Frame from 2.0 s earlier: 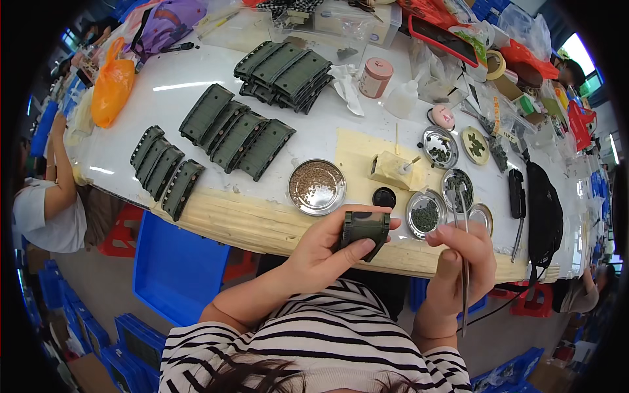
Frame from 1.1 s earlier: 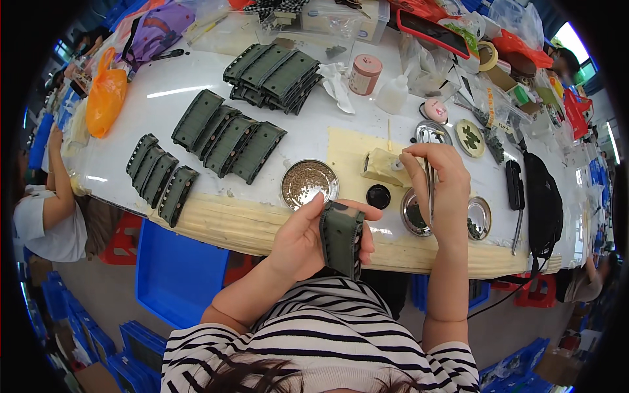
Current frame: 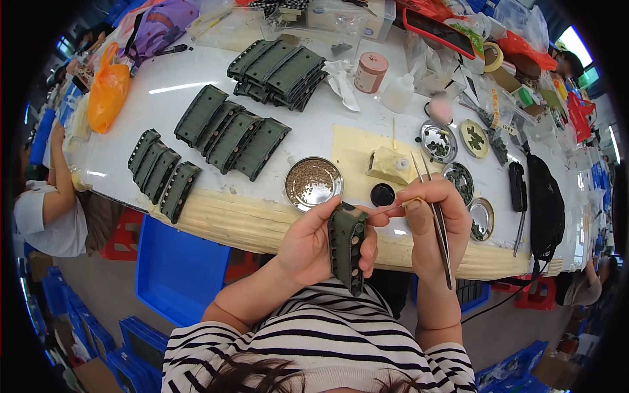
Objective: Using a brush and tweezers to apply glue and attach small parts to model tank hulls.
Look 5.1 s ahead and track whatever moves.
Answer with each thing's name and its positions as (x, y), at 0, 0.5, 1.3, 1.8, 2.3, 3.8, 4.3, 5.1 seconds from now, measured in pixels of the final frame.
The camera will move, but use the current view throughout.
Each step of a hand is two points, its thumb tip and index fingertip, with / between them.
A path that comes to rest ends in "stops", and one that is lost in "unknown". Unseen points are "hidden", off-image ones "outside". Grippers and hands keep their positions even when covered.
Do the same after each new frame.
dark green model tank hull: (348, 246) (350, 243) (360, 233) (363, 227) (362, 226) (359, 249) (355, 252) (350, 227)
metal tweezers: (438, 221) (456, 209) (436, 235) (428, 229) (443, 224) (424, 269) (410, 282) (475, 218)
thin glue applicator stick: (391, 208) (423, 164) (394, 230) (391, 222) (402, 212) (410, 156) stops
left hand: (329, 194)/(384, 216) (329, 196)/(384, 213) (361, 249)/(367, 211) (359, 243)/(368, 202) (362, 243)/(363, 201) (345, 232)/(391, 232) (347, 242)/(392, 234) (330, 227)/(370, 192)
right hand: (403, 204)/(402, 196) (435, 164)/(438, 161) (397, 220)/(399, 213) (385, 217)/(394, 210) (403, 203)/(411, 199) (384, 279)/(413, 231) (369, 280)/(374, 256) (448, 185)/(451, 181)

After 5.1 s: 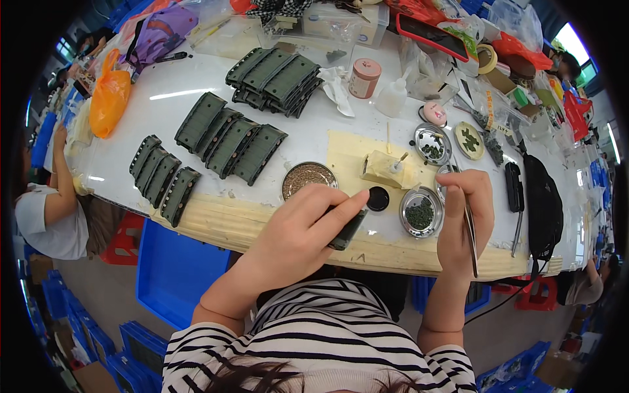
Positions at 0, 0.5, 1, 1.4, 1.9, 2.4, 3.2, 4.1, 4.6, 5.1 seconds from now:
dark green model tank hull: (346, 229) (355, 218) (309, 192) (308, 192) (306, 189) (305, 188) (329, 225) (193, 208) (188, 195) hidden
metal tweezers: (469, 218) (430, 186) (443, 231) (442, 230) (426, 245) (434, 245) (462, 211) (432, 196) (436, 205) (453, 220)
thin glue applicator stick: (403, 158) (402, 163) (400, 214) (399, 212) (386, 237) (390, 239) (421, 168) (400, 158) stops
left hand: (327, 229)/(365, 195) (331, 210)/(356, 181) (333, 222)/(360, 195) (333, 222)/(358, 194) (334, 223)/(351, 193) (332, 223)/(356, 193) (314, 224)/(341, 198) (199, 206)/(194, 189) (200, 207)/(180, 182) (206, 122)/(196, 98)
right hand: (441, 187)/(444, 183) (407, 162)/(416, 156) (402, 211)/(415, 203) (400, 209)/(413, 200) (380, 240)/(394, 224) (387, 238)/(404, 223) (443, 165)/(441, 165) (414, 165)/(419, 151) (417, 170)/(422, 156) (426, 192)/(437, 177)

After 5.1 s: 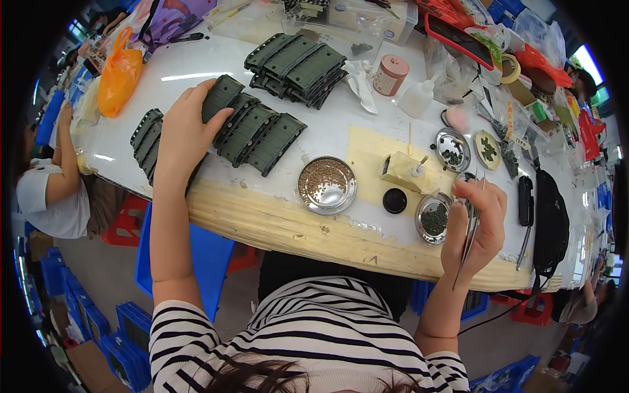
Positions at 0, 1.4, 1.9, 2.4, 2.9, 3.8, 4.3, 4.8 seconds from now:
dark green model tank hull: (220, 98) (334, 241) stops
metal tweezers: (470, 231) (441, 112) (493, 208) (497, 202) (496, 200) (468, 223) (469, 223) (483, 226)
translucent plastic glue bottle: (417, 98) (423, 97) (481, 183) (480, 181) (478, 178) (451, 205) (451, 204) (468, 206)
left hand: (222, 106)/(212, 80) (325, 255)/(337, 233) (325, 255)/(337, 235) (326, 256)/(337, 235) (326, 257)/(337, 235) (325, 256)/(338, 235) (326, 256)/(338, 234) (325, 257)/(333, 220)
right hand: (446, 200)/(458, 186) (415, 103)/(431, 100) (477, 193)/(486, 173) (495, 194)/(495, 170) (495, 192)/(494, 167) (468, 213)/(466, 195) (470, 212)/(469, 194) (472, 213)/(476, 192)

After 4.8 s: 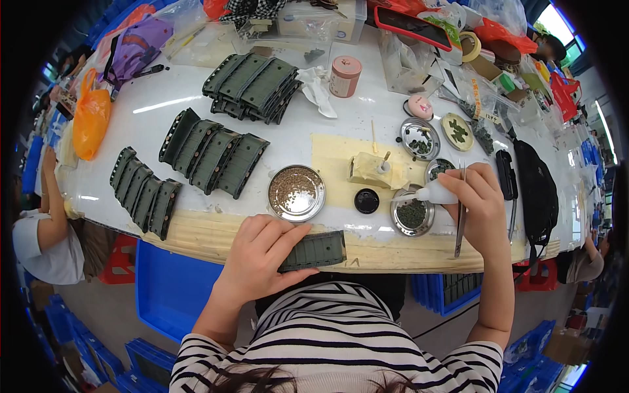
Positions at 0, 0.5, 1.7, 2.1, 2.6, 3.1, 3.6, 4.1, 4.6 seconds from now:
dark green model tank hull: (311, 252) (306, 248) (325, 242) (332, 241) (339, 243) (355, 248) (366, 253) stops
metal tweezers: (462, 209) (414, 111) (438, 259) (448, 210) (442, 208) (449, 241) (430, 258) (428, 249) (429, 247)
translucent plastic glue bottle: (440, 193) (389, 102) (376, 104) stops
left hand: (307, 267)/(307, 230) (312, 275)/(293, 229) (316, 236)/(332, 213) (334, 236)/(331, 198) (330, 238)/(342, 243) (342, 233)/(358, 245) (345, 225)/(357, 249) (349, 226)/(363, 252) (354, 227)/(362, 254)
right hand: (449, 198)/(448, 177) (384, 112)/(396, 103) (404, 266)/(420, 239) (423, 203)/(423, 203) (417, 202)/(418, 202) (418, 236)/(407, 222) (391, 265)/(381, 243) (405, 248)/(383, 242) (401, 245)/(384, 240)

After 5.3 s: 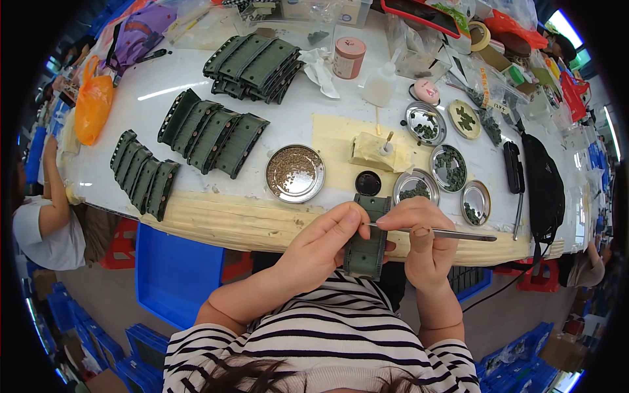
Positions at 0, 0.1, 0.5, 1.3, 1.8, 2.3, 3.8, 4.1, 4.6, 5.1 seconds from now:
dark green model tank hull: (367, 238) (366, 237) (366, 236) (309, 210) (306, 211) (312, 205) (317, 206) (317, 206) (318, 207) (322, 211)
metal tweezers: (432, 232) (432, 234) (430, 236) (422, 200) (419, 198) (435, 249) (426, 241) (426, 242) (420, 251) (409, 279)
left hand: (350, 209)/(363, 234) (350, 209)/(362, 234) (350, 206)/(362, 231) (312, 219)/(317, 171) (301, 209)/(306, 175) (305, 199)/(309, 169) (312, 200)/(324, 176) (312, 201)/(321, 176) (314, 200)/(319, 176) (316, 208)/(325, 175)
right hand: (410, 225)/(386, 222) (405, 228)/(385, 222) (402, 229)/(383, 223) (390, 185)/(387, 184) (386, 186)/(385, 182) (406, 240)/(386, 224) (387, 232)/(374, 219) (385, 233)/(373, 220) (382, 234)/(370, 223) (375, 272)/(370, 241)

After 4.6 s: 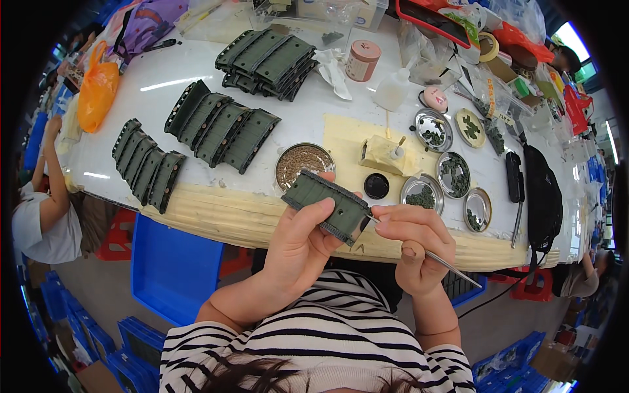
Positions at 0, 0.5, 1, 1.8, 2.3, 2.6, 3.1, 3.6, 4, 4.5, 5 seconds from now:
dark green model tank hull: (327, 206) (332, 211) (333, 211) (338, 212) (341, 216) (342, 210) (345, 206) (327, 197) (330, 200) stops
metal tweezers: (429, 253) (417, 280) (416, 286) (417, 284) (416, 292) (415, 287) (428, 280) (415, 286) (407, 283) (410, 281) (408, 287)
left hand: (325, 200)/(329, 176) (327, 208)/(336, 175) (328, 211)/(336, 175) (331, 210)/(346, 179) (333, 211)/(354, 184) (338, 206)/(354, 182) (308, 172)/(342, 159) (276, 170)/(337, 180) (282, 171)/(325, 188) (279, 175)/(317, 184) (282, 176)/(320, 182)
right hand: (392, 236)/(381, 224) (384, 273)/(381, 242) (387, 275)/(383, 246) (373, 273)/(385, 251) (382, 290)/(382, 258) (377, 284)/(384, 252) (390, 284)/(392, 250) (358, 278)/(362, 242) (356, 275)/(359, 233) (356, 276)/(365, 231) (355, 282)/(363, 236)

